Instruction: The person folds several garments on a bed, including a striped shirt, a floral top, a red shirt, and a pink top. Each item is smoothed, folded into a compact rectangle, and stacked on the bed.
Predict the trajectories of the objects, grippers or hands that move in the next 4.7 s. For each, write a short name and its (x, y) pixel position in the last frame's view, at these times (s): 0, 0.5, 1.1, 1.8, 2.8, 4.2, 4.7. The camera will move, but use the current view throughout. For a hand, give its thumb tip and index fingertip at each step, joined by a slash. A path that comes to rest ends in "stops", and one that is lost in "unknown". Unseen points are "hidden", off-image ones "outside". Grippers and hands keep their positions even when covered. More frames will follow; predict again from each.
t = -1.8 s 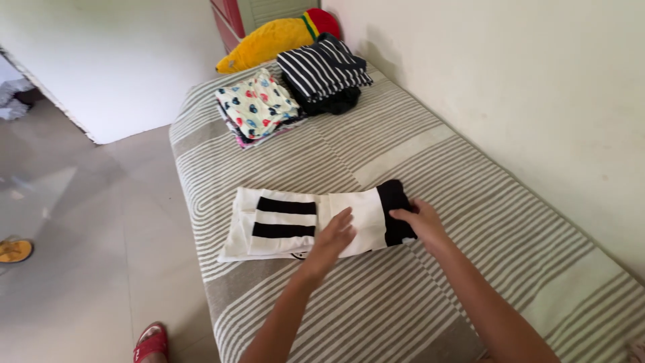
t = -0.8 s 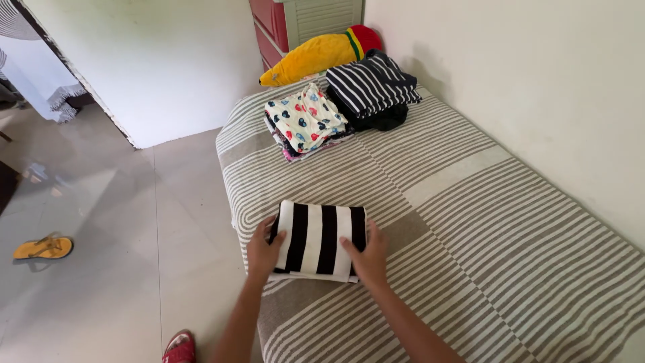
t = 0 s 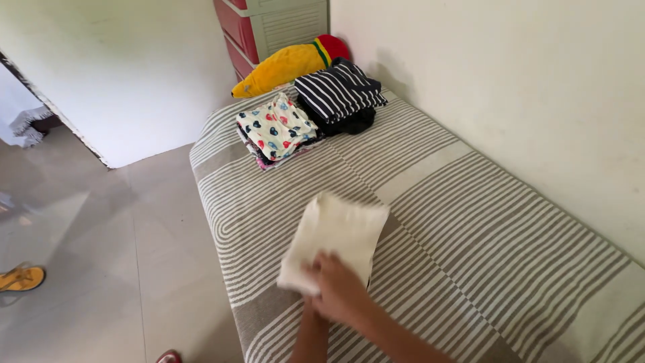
white shirt with black stripes: (335, 242) (334, 259) (324, 265) (331, 247) (281, 142) hidden hidden
left hand: (298, 260)/(321, 245) (296, 263)/(319, 244) (290, 258)/(309, 240) (284, 245)/(306, 230) unknown
right hand: (308, 296)/(306, 265) (310, 251)/(315, 225) (352, 256)/(370, 250) (354, 235)/(348, 233) (302, 141)/(302, 145) outside unknown

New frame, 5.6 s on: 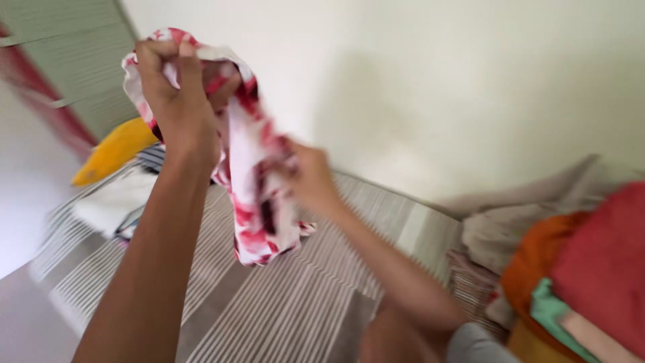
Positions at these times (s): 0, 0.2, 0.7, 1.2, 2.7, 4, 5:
white top with red floral print: (242, 151) (239, 178) (296, 154) (226, 156) (243, 204) (255, 220) (225, 177)
left hand: (188, 47)/(180, 56) (127, 78)/(117, 79) (123, 197)/(116, 186) outside (144, 290)/(147, 265) (140, 258)/(148, 256) (18, 194)/outside
right hand: (273, 162)/(276, 137) (321, 84)/(302, 67) unknown

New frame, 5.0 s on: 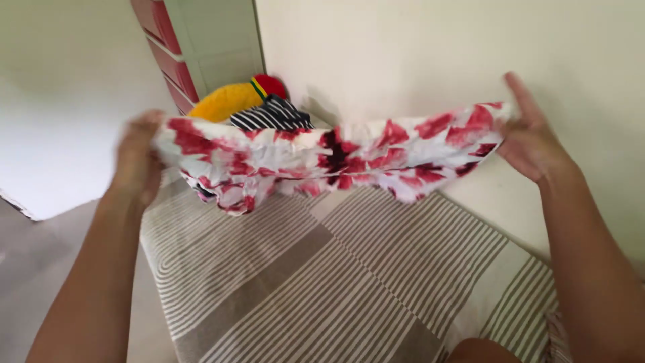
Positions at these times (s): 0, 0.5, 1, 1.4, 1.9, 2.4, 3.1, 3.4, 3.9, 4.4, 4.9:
white top with red floral print: (328, 159) (342, 189) (329, 171) (322, 171) (318, 104) (334, 197) (334, 227) (334, 235) (332, 239) (332, 239) (342, 242)
left hand: (174, 136)/(164, 122) (173, 98)/(164, 86) (155, 70)/(144, 56) (172, 79)/(164, 68) (174, 32)/(163, 18) (227, 227)/(224, 213) (230, 285)/(215, 276) (232, 310)/(219, 297) (338, 260)/(333, 241) (271, 253)/(255, 228) (258, 183)/(247, 187)
right hand: (483, 133)/(488, 94) (490, 77)/(489, 55) (496, 66)/(492, 49) (463, 77)/(461, 64) (480, 36)/(478, 23) (458, 226)/(452, 216) (455, 264)/(448, 249) (462, 275)/(453, 262) (358, 259)/(354, 242) (423, 233)/(427, 212) (415, 179)/(418, 187)

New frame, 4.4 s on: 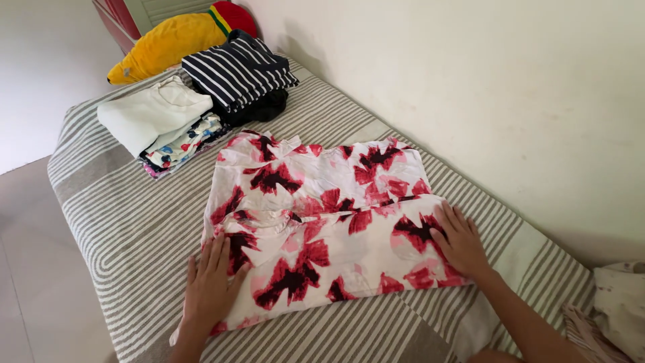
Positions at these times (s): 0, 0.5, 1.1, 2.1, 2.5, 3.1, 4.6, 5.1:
white top with red floral print: (321, 227) (333, 233) (329, 228) (330, 270) (338, 269) (338, 275) (332, 285) (277, 291)
left hand: (246, 268)/(223, 236) (225, 168)/(212, 171) (214, 144)/(218, 145) (195, 295)/(191, 279) (240, 237)/(242, 216) (307, 270)/(297, 238) (277, 282)/(279, 260) (253, 277)/(250, 254)
right hand: (433, 232)/(439, 206) (421, 159)/(423, 167) (433, 146)/(430, 143) (464, 244)/(460, 242) (446, 255)/(452, 252) (456, 259)/(448, 224) (404, 258)/(386, 221) (331, 275)/(325, 230)

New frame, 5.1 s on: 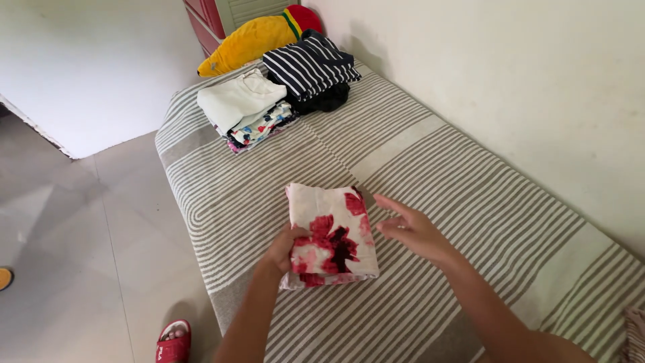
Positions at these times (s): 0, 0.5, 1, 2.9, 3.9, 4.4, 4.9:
white top with red floral print: (331, 235) (338, 234) (389, 226) (229, 75) (261, 103) stops
left hand: (309, 232)/(307, 216) (311, 242)/(294, 218) (321, 212)/(347, 207) (223, 112)/(222, 108) (511, 259)/(513, 248) outside outside
right hand: (376, 229)/(374, 195) (349, 253)/(348, 219) (358, 254)/(329, 228) (407, 250)/(414, 235) (610, 301)/(602, 263) outside unknown

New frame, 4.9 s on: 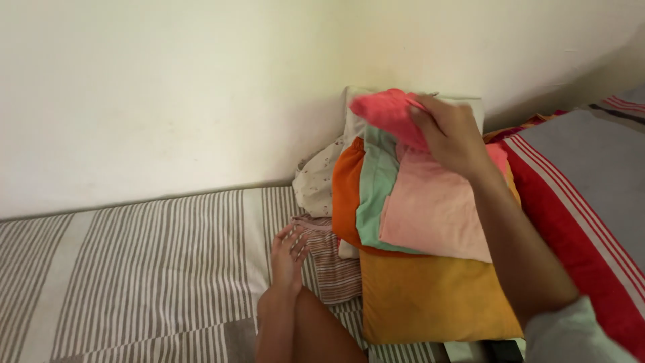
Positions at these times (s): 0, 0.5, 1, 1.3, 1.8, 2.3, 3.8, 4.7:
coral pink shirt: (408, 121) (149, 244) (139, 357) outside (142, 305) (132, 335) (90, 354) outside
left hand: (290, 235)/(291, 226) (89, 322)/(115, 291) outside outside outside outside (6, 349)/outside unknown
right hand: (412, 110)/(414, 118) (137, 149)/(120, 157) outside/(105, 346) outside (166, 210)/(168, 209) (201, 224)/(196, 212) (25, 311)/outside (117, 90)/(101, 85)

